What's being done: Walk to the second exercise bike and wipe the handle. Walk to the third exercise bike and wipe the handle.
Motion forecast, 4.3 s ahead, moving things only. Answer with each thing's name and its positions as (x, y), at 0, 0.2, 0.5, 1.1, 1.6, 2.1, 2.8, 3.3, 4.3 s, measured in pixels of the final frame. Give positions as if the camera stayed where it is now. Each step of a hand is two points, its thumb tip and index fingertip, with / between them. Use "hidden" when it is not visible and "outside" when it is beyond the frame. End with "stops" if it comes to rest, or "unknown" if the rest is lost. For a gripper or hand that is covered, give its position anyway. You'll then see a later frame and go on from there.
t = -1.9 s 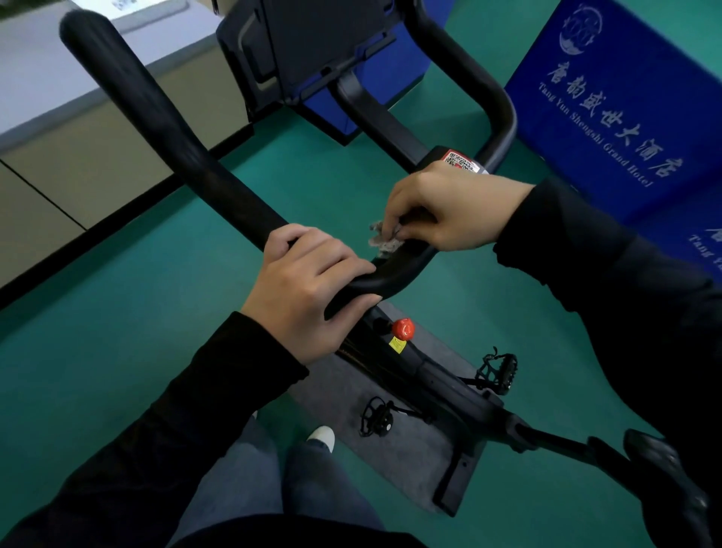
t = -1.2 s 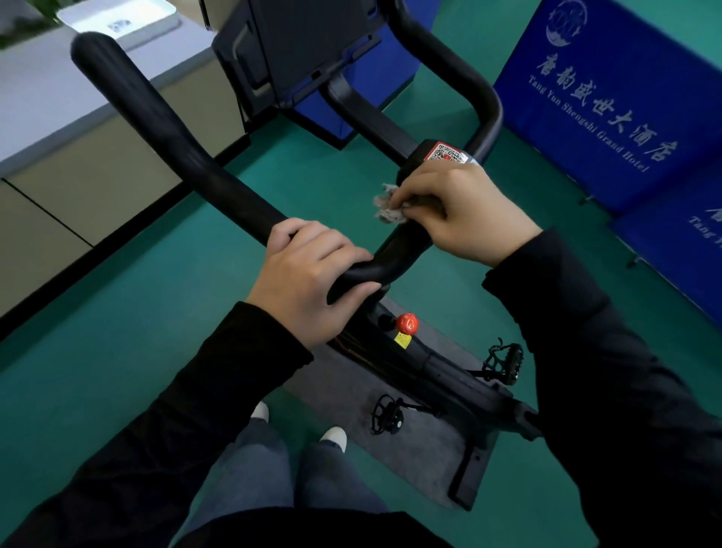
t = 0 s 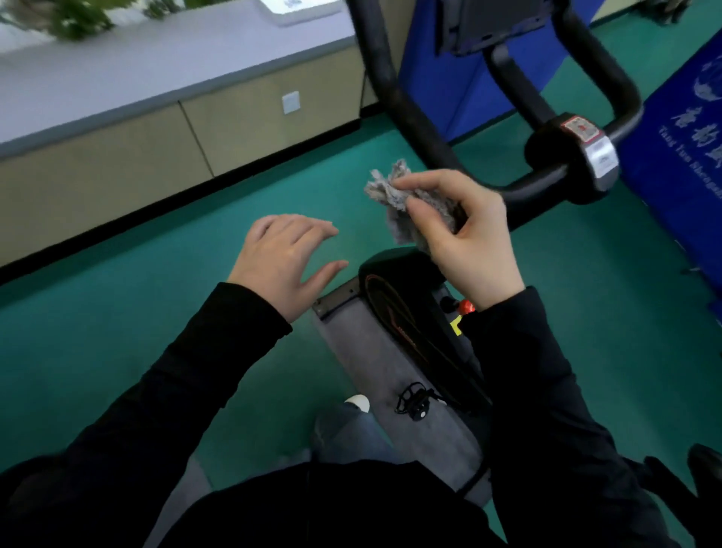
crumpled gray cleaning cloth: (406, 205) (300, 272) (138, 371) outside outside outside outside hidden hidden
left hand: (344, 261)/(330, 241) (260, 335)/(245, 300) (146, 437)/(117, 390) outside outside outside outside unknown
right hand: (415, 200)/(401, 187) (303, 269)/(285, 258) (136, 368)/(110, 367) outside outside outside unknown

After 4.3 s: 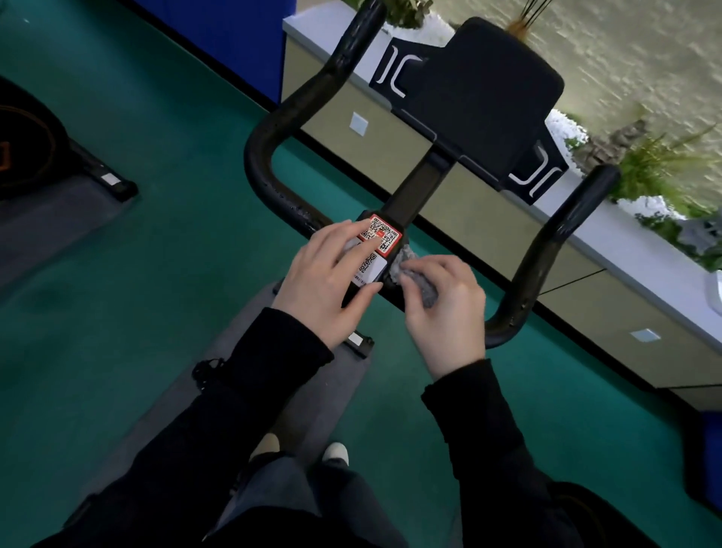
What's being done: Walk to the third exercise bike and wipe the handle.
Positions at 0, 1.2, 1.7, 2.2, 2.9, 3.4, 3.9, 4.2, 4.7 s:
crumpled gray cleaning cloth: (414, 278) (435, 294) (435, 283) (423, 281) (430, 330) (362, 336) (393, 349) (394, 350) (434, 372)
left hand: (374, 281)/(371, 241) (376, 280)/(370, 242) (375, 280)/(370, 242) (373, 281)/(370, 243) (373, 282)/(371, 243) (365, 280)/(377, 239) (361, 276)/(376, 240) (361, 274)/(374, 240) (405, 292)/(411, 270)
right hand: (406, 277)/(404, 267) (426, 296)/(428, 282) (421, 280)/(418, 276) (410, 266)/(411, 280) (430, 335)/(430, 320) (364, 308)/(363, 298) (398, 330)/(398, 326) (404, 330)/(397, 328) (444, 347)/(437, 360)

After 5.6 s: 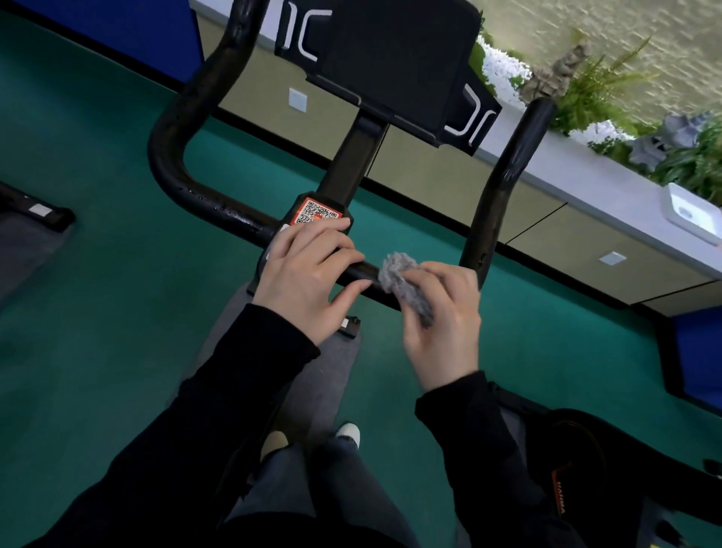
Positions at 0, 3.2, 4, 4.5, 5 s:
crumpled gray cleaning cloth: (404, 285) (460, 309) (434, 331) (444, 325) (445, 325)
left hand: (366, 273)/(356, 259) (425, 289)/(407, 281) (424, 288)/(406, 280) (425, 290)/(407, 282) (437, 286)/(411, 279)
right hand: (410, 294)/(409, 274) (477, 297)/(479, 288) (440, 327)/(455, 304) (456, 314)/(452, 293) (448, 311)/(448, 291)

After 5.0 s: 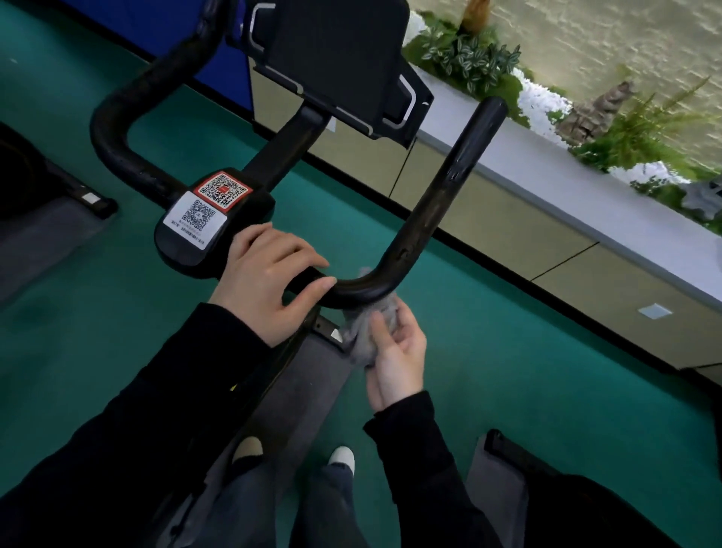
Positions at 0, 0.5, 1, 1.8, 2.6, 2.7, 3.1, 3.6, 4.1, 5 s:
crumpled gray cleaning cloth: (365, 325) (377, 321) (411, 310) (412, 241) (400, 238) (394, 238) (372, 242) (396, 213) (396, 232) (440, 244)
left hand: (332, 271)/(320, 266) (371, 291)/(354, 275) (395, 289)/(366, 272) (391, 286)/(368, 272) (390, 283)/(368, 276) (388, 284)/(369, 277) (389, 284)/(366, 275) (389, 286)/(368, 276) (390, 282)/(368, 273) (417, 267)/(395, 239)
right hand: (370, 311)/(374, 290) (370, 304)/(364, 279) (408, 297)/(407, 279) (416, 247)/(415, 230) (404, 235)/(388, 226) (392, 235)/(380, 231) (367, 249)/(356, 251) (389, 220)/(381, 229) (398, 224)/(385, 222) (439, 243)/(453, 228)

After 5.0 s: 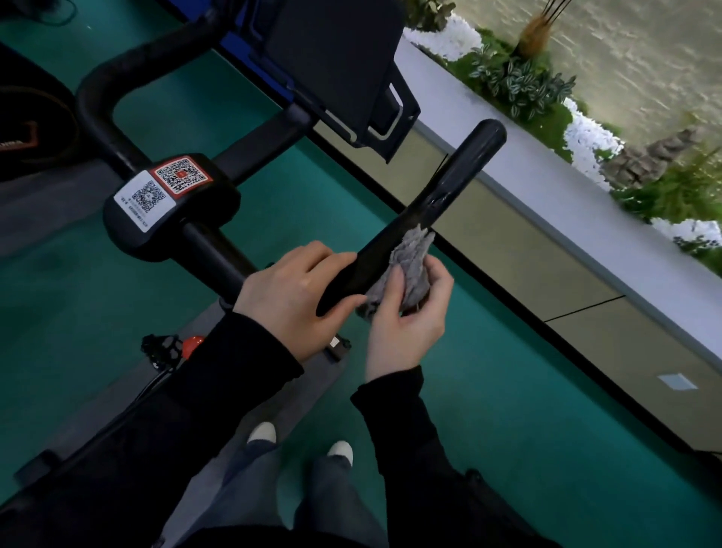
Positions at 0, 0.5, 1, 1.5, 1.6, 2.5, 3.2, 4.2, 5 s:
crumpled gray cleaning cloth: (403, 270) (389, 291) (366, 310) (362, 319) (363, 316) (380, 299) (437, 235) (415, 223) (391, 202)
left hand: (365, 291)/(352, 256) (366, 292)/(363, 250) (344, 309)/(362, 252) (345, 309)/(362, 251) (345, 310)/(362, 251) (384, 273)/(368, 225) (380, 265)/(373, 236) stops
right hand: (401, 269)/(420, 256) (383, 287)/(398, 269) (358, 294)/(360, 269) (360, 298)/(356, 274) (358, 291)/(356, 264) (382, 283)/(384, 260) (434, 230)/(443, 220) (404, 225)/(407, 211) (384, 196)/(385, 190)

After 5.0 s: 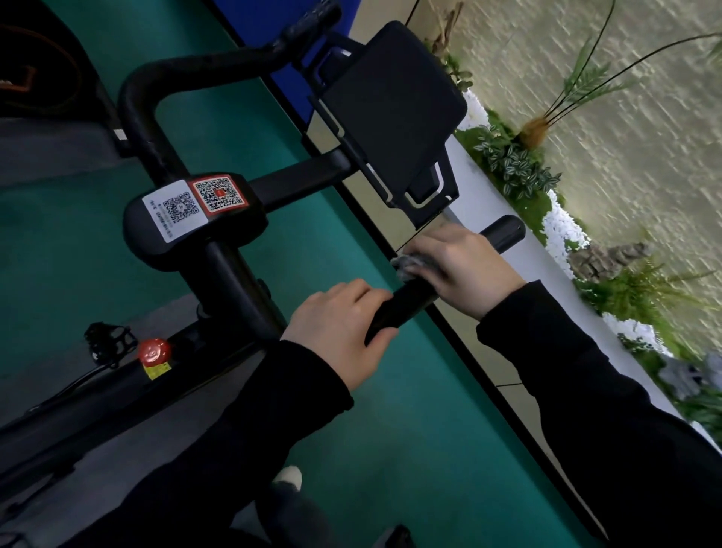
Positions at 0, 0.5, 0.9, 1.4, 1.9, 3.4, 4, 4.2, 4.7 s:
crumpled gray cleaning cloth: (411, 266) (402, 273) (412, 266) (447, 239) (448, 237) (472, 279) (432, 304) (434, 301) (450, 296)
left hand: (396, 325)/(390, 292) (398, 320)/(392, 288) (397, 321)/(390, 290) (399, 322)/(393, 290) (420, 314)/(398, 278) (431, 298)/(427, 268) (430, 299)/(426, 270) (430, 298)/(426, 269) (445, 294)/(428, 264)
right hand: (407, 259)/(407, 252) (400, 265)/(397, 265) (407, 260)/(407, 257) (446, 232)/(445, 229) (462, 245)/(456, 232) (469, 274)/(486, 247) (429, 295)/(440, 262) (431, 299)/(436, 264) (448, 288)/(451, 261)

